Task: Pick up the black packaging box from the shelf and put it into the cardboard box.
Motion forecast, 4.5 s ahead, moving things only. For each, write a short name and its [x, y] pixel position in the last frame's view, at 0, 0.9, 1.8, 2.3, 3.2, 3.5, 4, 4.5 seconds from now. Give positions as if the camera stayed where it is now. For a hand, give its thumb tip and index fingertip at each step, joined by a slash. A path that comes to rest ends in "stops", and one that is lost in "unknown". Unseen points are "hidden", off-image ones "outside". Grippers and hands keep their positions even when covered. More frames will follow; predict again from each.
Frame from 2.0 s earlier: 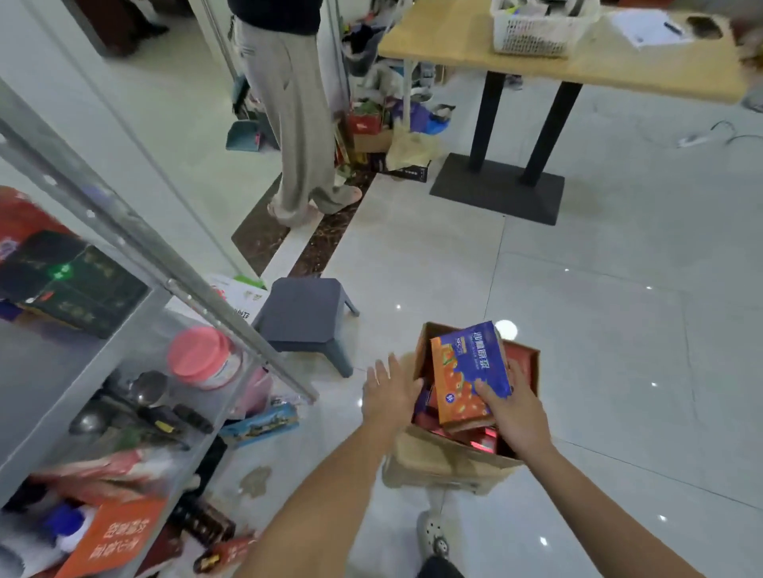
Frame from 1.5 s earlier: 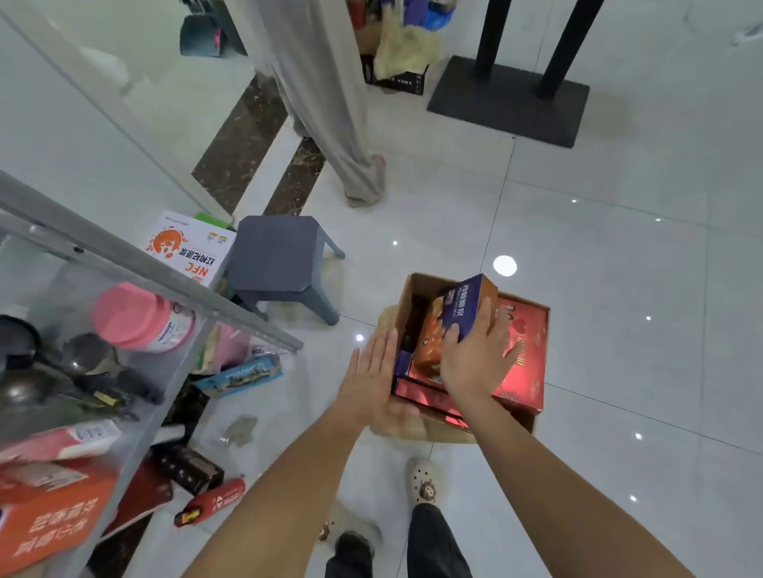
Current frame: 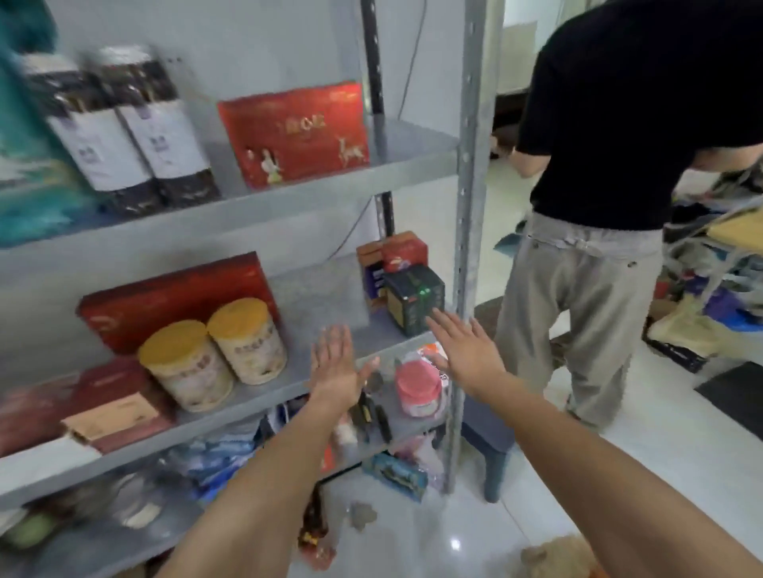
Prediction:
black packaging box: [414, 298] [407, 298] [361, 353] [375, 320] [366, 317] [365, 310] [365, 323] [396, 319]
left hand: [376, 354]/[342, 323] [352, 376]/[325, 344] [334, 349]/[356, 344] [363, 338]/[341, 291] [361, 326]/[312, 283] [389, 325]/[311, 291] [337, 299]/[322, 281] [391, 311]/[385, 311]
right hand: [429, 348]/[430, 312] [395, 307]/[415, 276] [380, 318]/[356, 290] [382, 318]/[371, 271] [368, 347]/[393, 286] [360, 348]/[396, 288] [383, 340]/[385, 303] [398, 334]/[413, 291]

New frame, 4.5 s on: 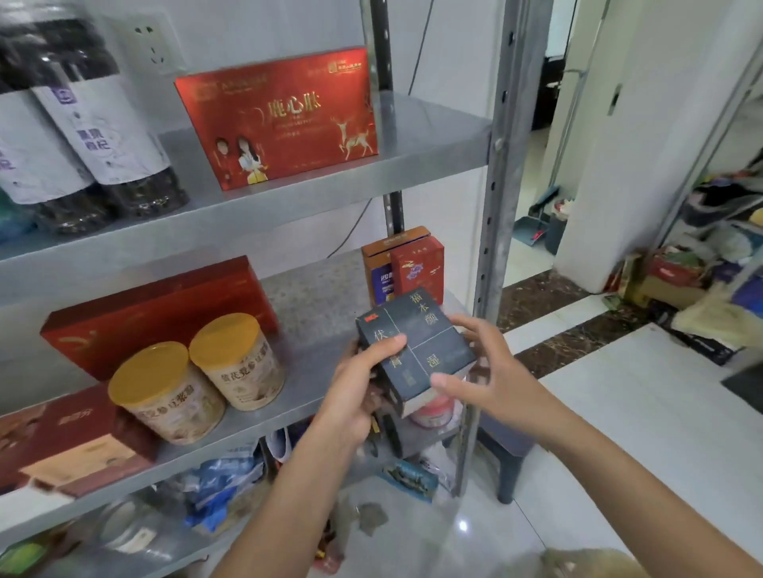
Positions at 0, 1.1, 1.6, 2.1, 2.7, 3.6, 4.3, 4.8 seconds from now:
black packaging box: [415, 349] outside outside outside outside outside outside hidden
left hand: [410, 343]/[401, 336] outside outside outside outside outside outside/[696, 543] [419, 368]/[397, 318]
right hand: [420, 380]/[436, 316] outside outside outside outside outside outside [459, 366]/[475, 321]

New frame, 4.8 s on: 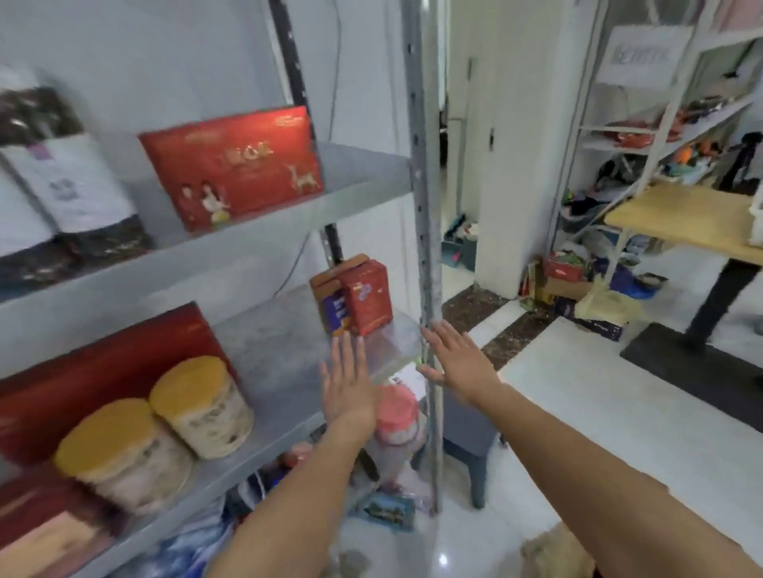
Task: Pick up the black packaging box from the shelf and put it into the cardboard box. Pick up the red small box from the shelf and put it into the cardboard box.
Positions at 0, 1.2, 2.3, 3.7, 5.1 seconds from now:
small red box: [367, 297] [362, 303] [325, 354] [340, 364] [516, 462]
left hand: [382, 374]/[355, 333] [325, 407]/[289, 387] [321, 383]/[302, 356] [309, 353]/[326, 359] [479, 424]/[486, 418]
right hand: [417, 364]/[422, 323] [373, 306]/[359, 273] [345, 371]/[337, 319] [348, 361]/[328, 347] [525, 487]/[534, 443]

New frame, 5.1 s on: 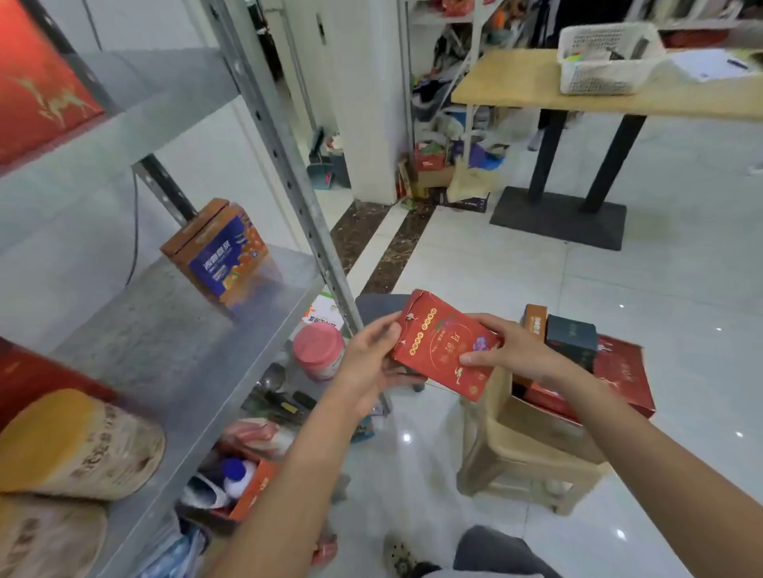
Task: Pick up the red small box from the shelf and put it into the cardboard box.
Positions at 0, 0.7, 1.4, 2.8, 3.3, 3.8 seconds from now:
small red box: [445, 343] [695, 497] [595, 407] [567, 403] [585, 412] hidden
left hand: [403, 325]/[408, 317] [611, 447]/[604, 450] [568, 399]/[554, 399] [542, 398]/[520, 397] [363, 348]/[314, 330] [262, 366]/[209, 354]
right hand: [458, 360]/[453, 321] [698, 537]/[705, 467] [604, 411]/[605, 415] [584, 414]/[600, 437] [484, 363]/[472, 310] [310, 327]/[297, 276]

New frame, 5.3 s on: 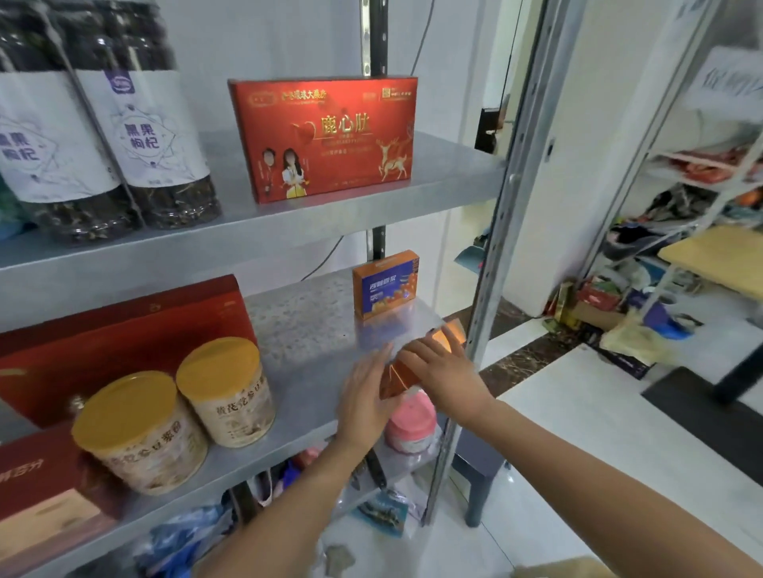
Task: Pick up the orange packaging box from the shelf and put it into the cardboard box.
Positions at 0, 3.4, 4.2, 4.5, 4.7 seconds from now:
orange and blue packaging box: [423, 358] [410, 322] [374, 349] [368, 354] [368, 355]
left hand: [412, 389]/[389, 345] [367, 306]/[396, 306] [388, 357]/[376, 338] [368, 366]/[364, 348] [368, 357]/[363, 346]
right hand: [428, 387]/[405, 361] [415, 325]/[446, 304] [375, 368]/[381, 333] [387, 353]/[391, 335] [384, 352]/[392, 338]

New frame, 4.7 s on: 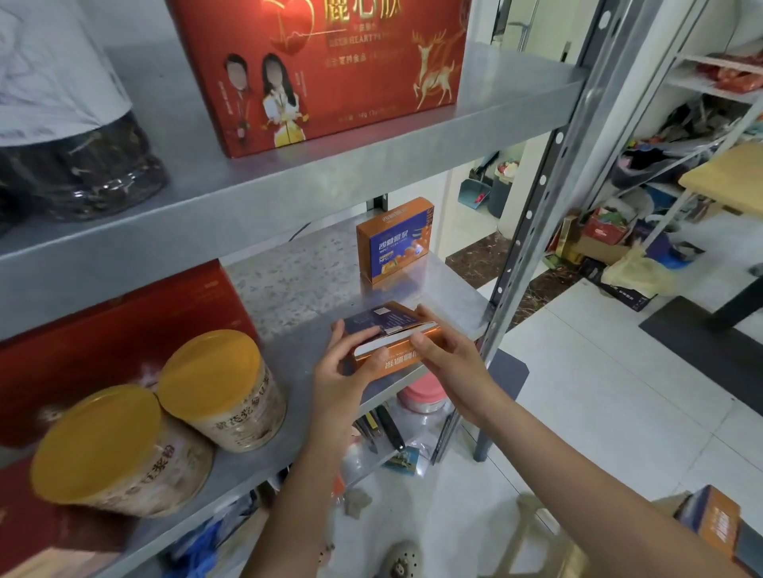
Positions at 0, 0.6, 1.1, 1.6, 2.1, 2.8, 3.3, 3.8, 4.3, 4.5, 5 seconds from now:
orange and blue packaging box: [389, 337] [387, 331] [385, 324] [473, 348] outside outside outside outside outside outside hidden
left hand: [394, 348]/[384, 330] [372, 332]/[380, 321] [383, 331]/[380, 318] [434, 313]/[439, 325] [690, 493]/[695, 504] outside outside outside [449, 480]/[417, 423] [366, 482]/[338, 428] [387, 377]/[346, 338]
right hand: [410, 335]/[414, 312] [411, 317]/[401, 302] [405, 311]/[400, 302] [477, 383]/[482, 331] outside outside outside outside [581, 466]/[602, 413] [464, 441]/[472, 383] [414, 308]/[408, 263]

